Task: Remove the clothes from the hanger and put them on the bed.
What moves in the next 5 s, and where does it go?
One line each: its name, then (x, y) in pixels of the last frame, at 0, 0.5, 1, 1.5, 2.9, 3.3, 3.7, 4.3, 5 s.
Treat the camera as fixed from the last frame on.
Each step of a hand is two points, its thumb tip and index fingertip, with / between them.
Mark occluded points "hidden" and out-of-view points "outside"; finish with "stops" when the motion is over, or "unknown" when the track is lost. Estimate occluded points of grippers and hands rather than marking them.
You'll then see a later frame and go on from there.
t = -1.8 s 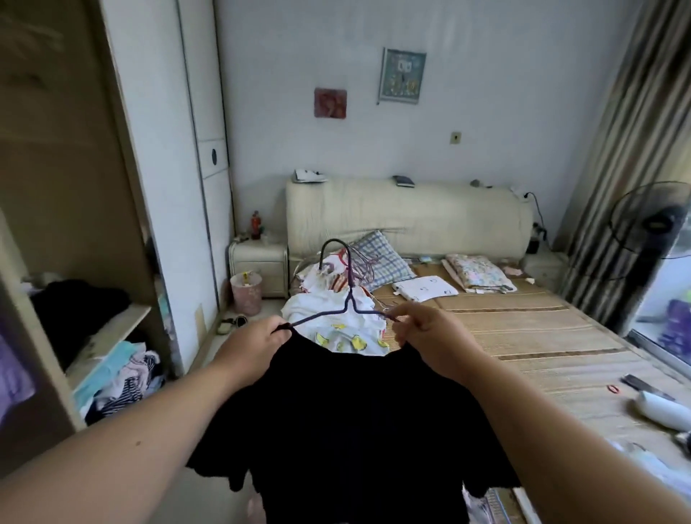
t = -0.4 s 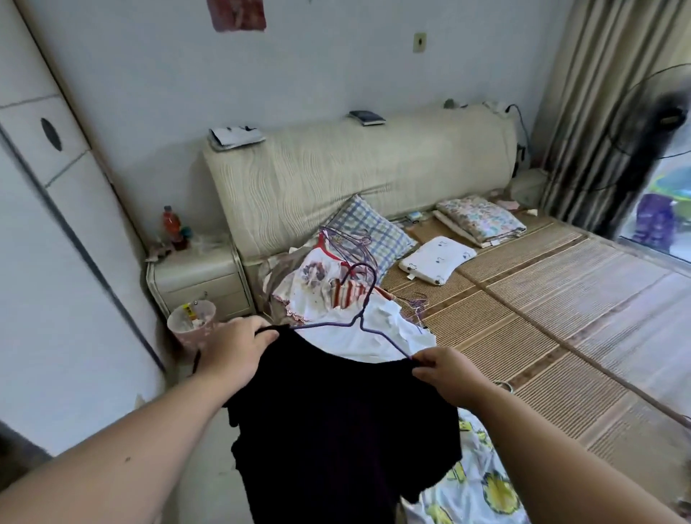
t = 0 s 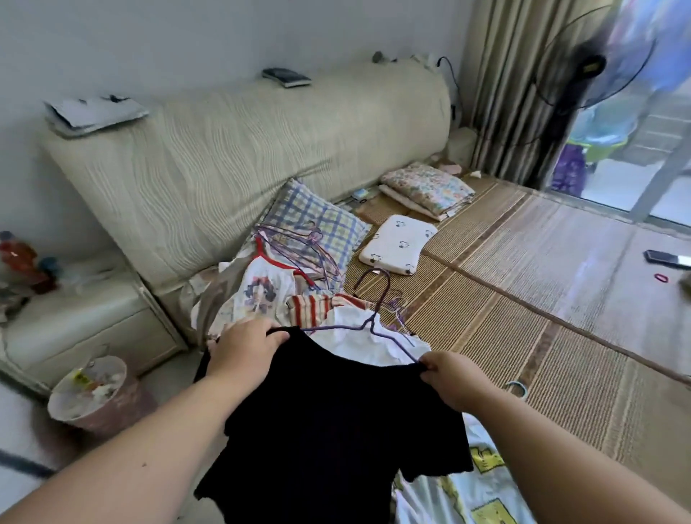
black T-shirt on purple hanger: (318, 438) (328, 371) (346, 379) (367, 391) stops
left hand: (284, 326)/(278, 332) (330, 288)/(323, 291) (365, 320)/(364, 301) (568, 510)/(577, 477) outside outside unknown
right hand: (422, 373)/(416, 370) (404, 331)/(402, 331) (415, 355)/(423, 337) outside outside unknown

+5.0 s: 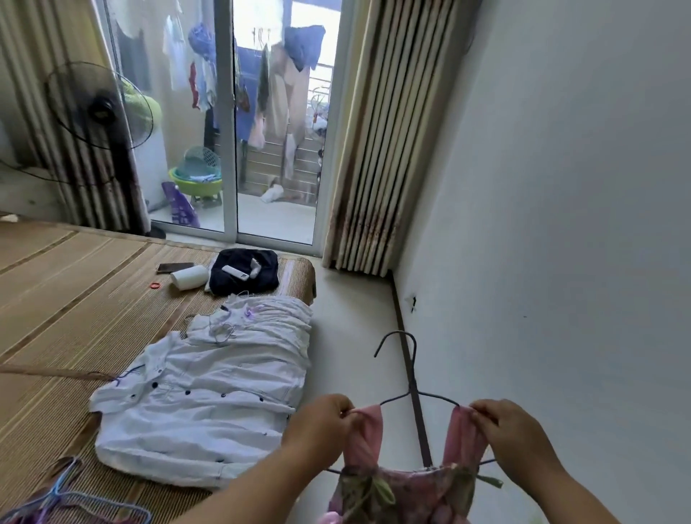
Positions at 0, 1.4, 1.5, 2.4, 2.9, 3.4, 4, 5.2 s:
pink floral dress on hanger: (408, 499) (272, 312) (269, 321) (268, 325) (253, 317) stops
left hand: (362, 409)/(352, 426) (215, 283)/(219, 284) (207, 295)/(211, 297) (227, 285)/(220, 283) (237, 332)/(217, 326) outside outside outside
right hand: (470, 412)/(461, 418) (241, 251)/(242, 255) (231, 263)/(232, 268) (242, 278)/(229, 272) (256, 330)/(230, 324) outside outside outside

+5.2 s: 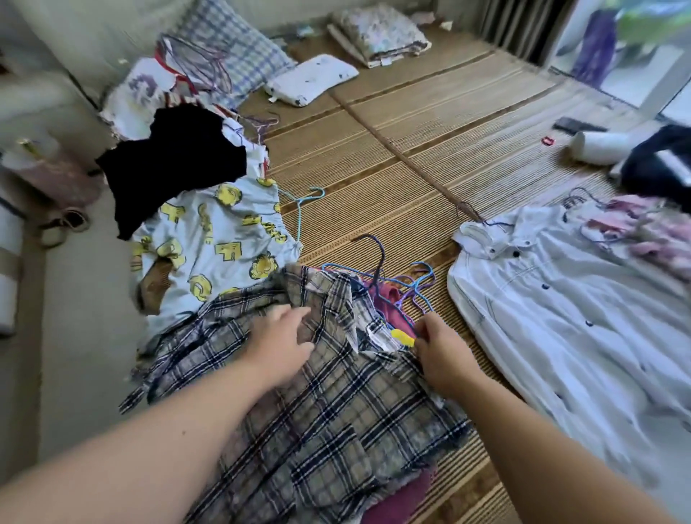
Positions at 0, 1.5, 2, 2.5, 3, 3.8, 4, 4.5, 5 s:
plaid shirt on blue hanger: (318, 405) outside outside (554, 296) (560, 308) (580, 312) stops
pale green dress with yellow collar on hanger: (403, 338) (403, 338) (403, 338) (403, 338) (403, 338) (403, 338) (403, 338) (301, 394) (308, 384)

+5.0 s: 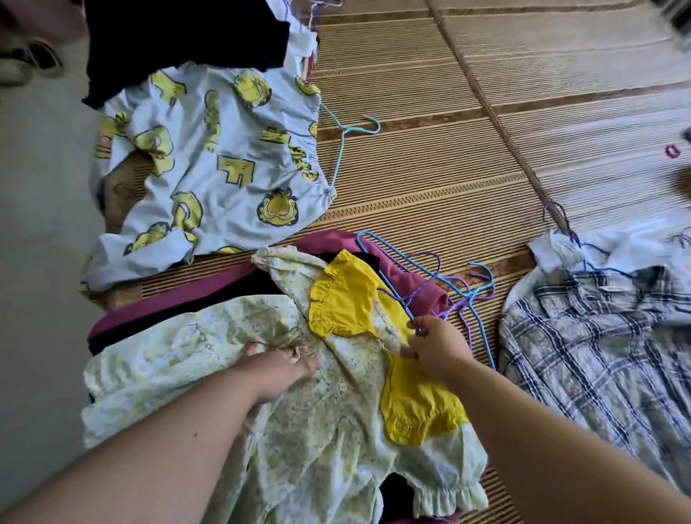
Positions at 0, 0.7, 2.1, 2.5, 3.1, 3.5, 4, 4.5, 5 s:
pale green dress with yellow collar on hanger: (308, 405) outside outside outside outside stops
left hand: (319, 358)/(295, 349) (556, 279)/(561, 200) outside outside outside outside outside outside (368, 403)/(370, 364)
right hand: (412, 341)/(407, 327) outside outside outside outside outside outside outside (490, 413)/(501, 368)

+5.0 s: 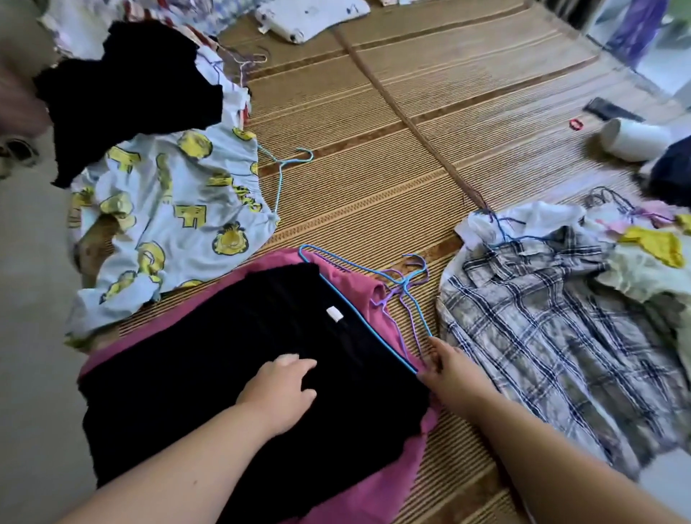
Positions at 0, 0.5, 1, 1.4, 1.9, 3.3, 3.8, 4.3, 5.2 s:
black trousers on blue hanger: (243, 394) (246, 382) (244, 413) outside hidden (39, 162) (177, 203) (203, 237) (218, 212)
magenta collared shirt on purple hanger: (373, 492) (373, 492) (373, 492) (373, 492) (373, 492) (373, 492) (373, 492) (373, 492) (289, 388)
left hand: (313, 385)/(315, 354) (315, 382)/(314, 353) (326, 400)/(327, 364) outside/(112, 455) unknown
right hand: (418, 374)/(428, 336) (398, 340)/(425, 317) (426, 344)/(422, 348) outside unknown

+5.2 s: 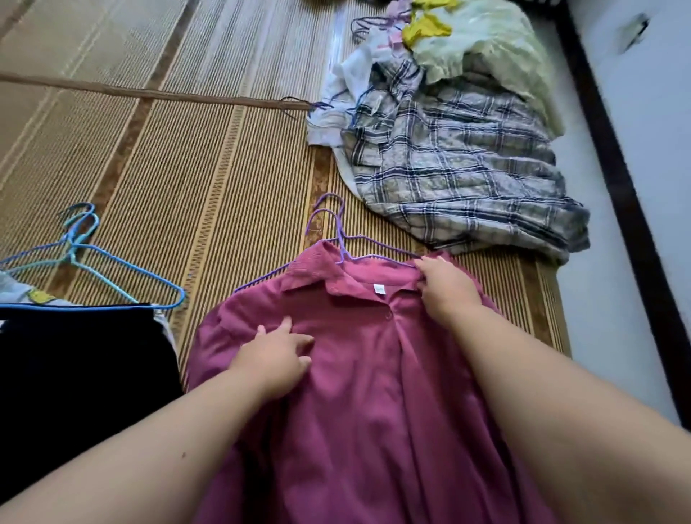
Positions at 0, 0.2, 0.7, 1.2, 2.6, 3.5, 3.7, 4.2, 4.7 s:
magenta collared shirt on purple hanger: (362, 405) (353, 396) (387, 395) (470, 440) outside (659, 101) (588, 100) (441, 157) (379, 210)
left hand: (309, 354)/(315, 330) (302, 355)/(313, 332) (296, 330)/(261, 245) unknown
right hand: (421, 280)/(411, 257) (422, 282)/(407, 269) (524, 305)/(495, 299) unknown

